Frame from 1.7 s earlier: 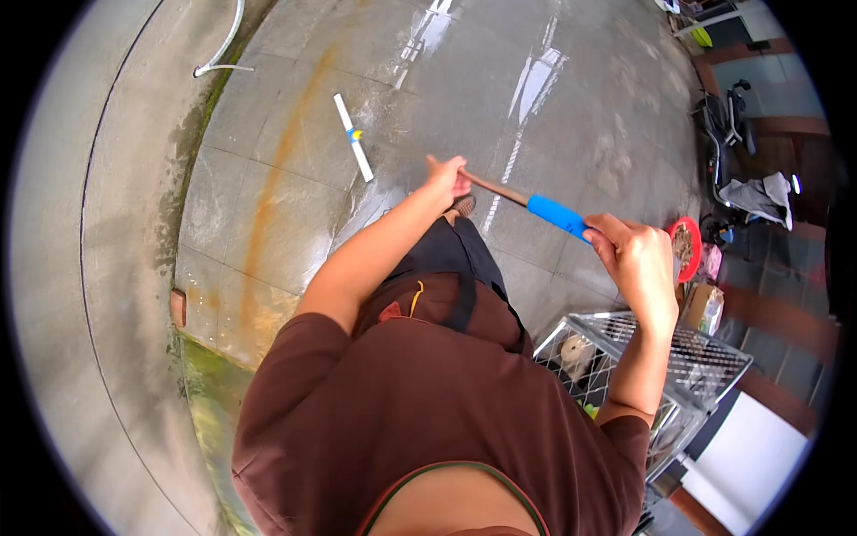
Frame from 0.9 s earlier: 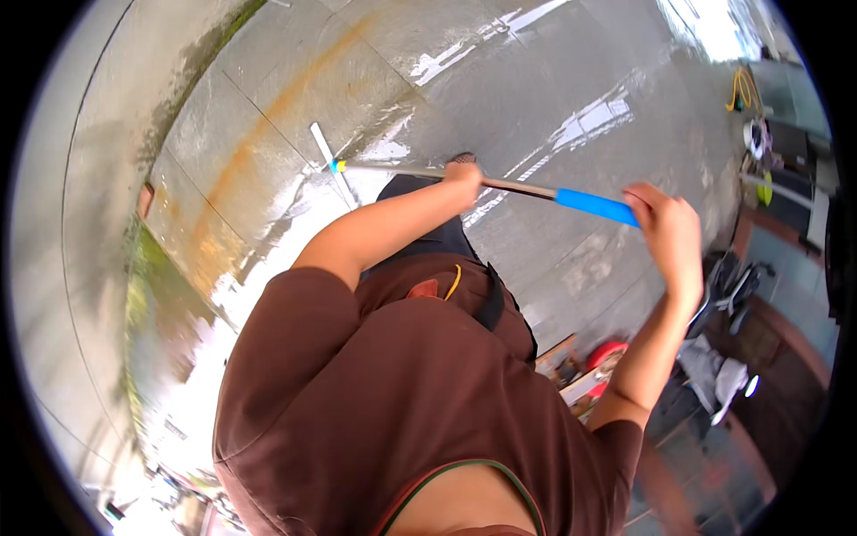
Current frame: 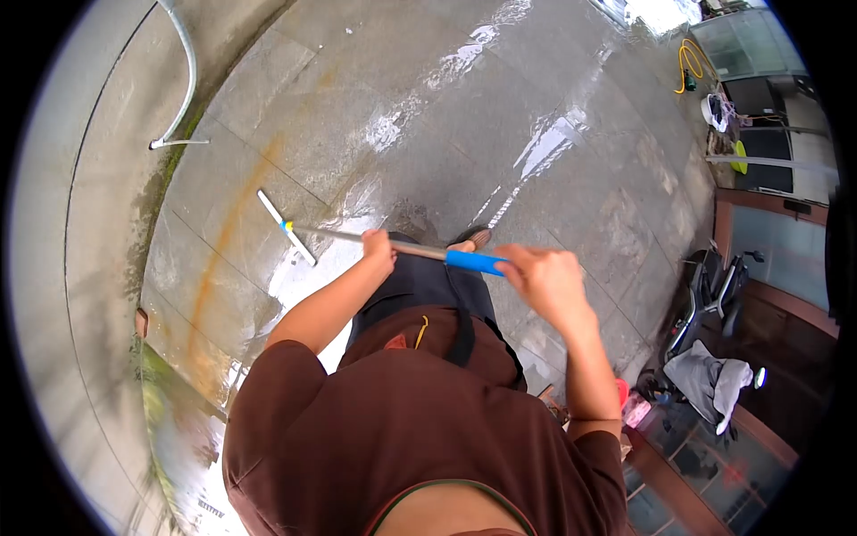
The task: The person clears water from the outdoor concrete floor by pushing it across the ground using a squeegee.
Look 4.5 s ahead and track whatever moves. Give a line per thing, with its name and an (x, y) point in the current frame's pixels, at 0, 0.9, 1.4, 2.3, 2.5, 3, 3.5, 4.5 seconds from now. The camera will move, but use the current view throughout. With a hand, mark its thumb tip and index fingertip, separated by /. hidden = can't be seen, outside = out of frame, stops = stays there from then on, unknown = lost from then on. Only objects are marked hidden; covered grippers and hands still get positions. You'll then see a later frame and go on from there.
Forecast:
floor squeegee with blue grip: (379, 243) (579, 88) (586, 43) (661, 26) (642, 10) (657, 15) (695, 78) (679, 96)
left hand: (385, 232)/(382, 228) (545, 90)/(540, 86) (549, 63)/(551, 64) (640, 31)/(634, 34) (621, 21)/(618, 13) (639, 25)/(639, 22) (696, 96)/(696, 95) (659, 104)/(661, 107)
right hand: (502, 267)/(504, 252) (687, 127)/(686, 118) (677, 43)/(673, 38) (715, 54)/(714, 51) (686, 36)/(685, 35) (696, 41)/(696, 41) (739, 98)/(738, 104) (700, 103)/(699, 108)

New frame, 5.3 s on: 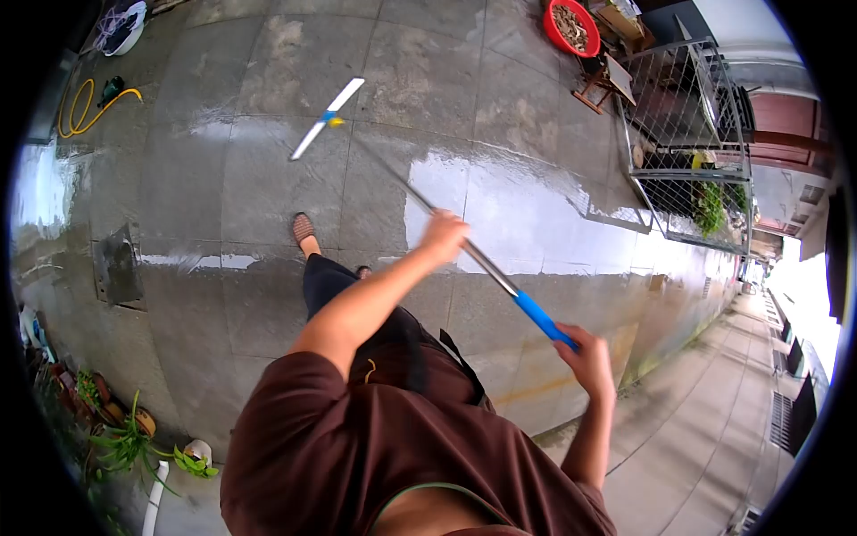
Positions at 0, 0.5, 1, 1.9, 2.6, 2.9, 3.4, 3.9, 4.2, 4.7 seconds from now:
floor squeegee with blue grip: (447, 225) (182, 261) (173, 166) (109, 83) (75, 87) (70, 87) (70, 74) hidden hidden hidden
left hand: (458, 239)/(459, 239) (204, 264)/(193, 257) (216, 168)/(213, 165) (144, 83)/(138, 78) (98, 84)/(97, 79) (90, 84)/(89, 78) (91, 69)/(88, 66) unknown
right hand: (561, 345)/(563, 330) (233, 265)/(234, 250) (234, 127)/(234, 119) (141, 43)/(146, 39) (84, 63)/(86, 58) (79, 64)/(80, 59) unknown

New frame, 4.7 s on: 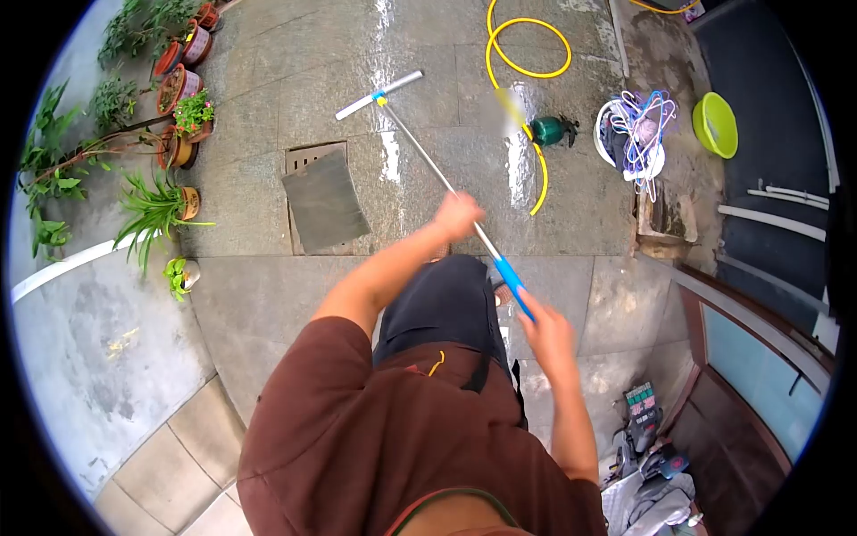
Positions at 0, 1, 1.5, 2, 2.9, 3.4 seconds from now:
floor squeegee with blue grip: (455, 197) (514, 216) (591, 337) (624, 77) outside outside
left hand: (469, 225)/(473, 222) (510, 216)/(518, 208) (570, 330)/(581, 327) (582, 108)/(609, 90) outside outside
right hand: (522, 320)/(523, 293) (582, 350)/(600, 329) (654, 507)/(662, 503) (781, 199)/(794, 181) outside outside

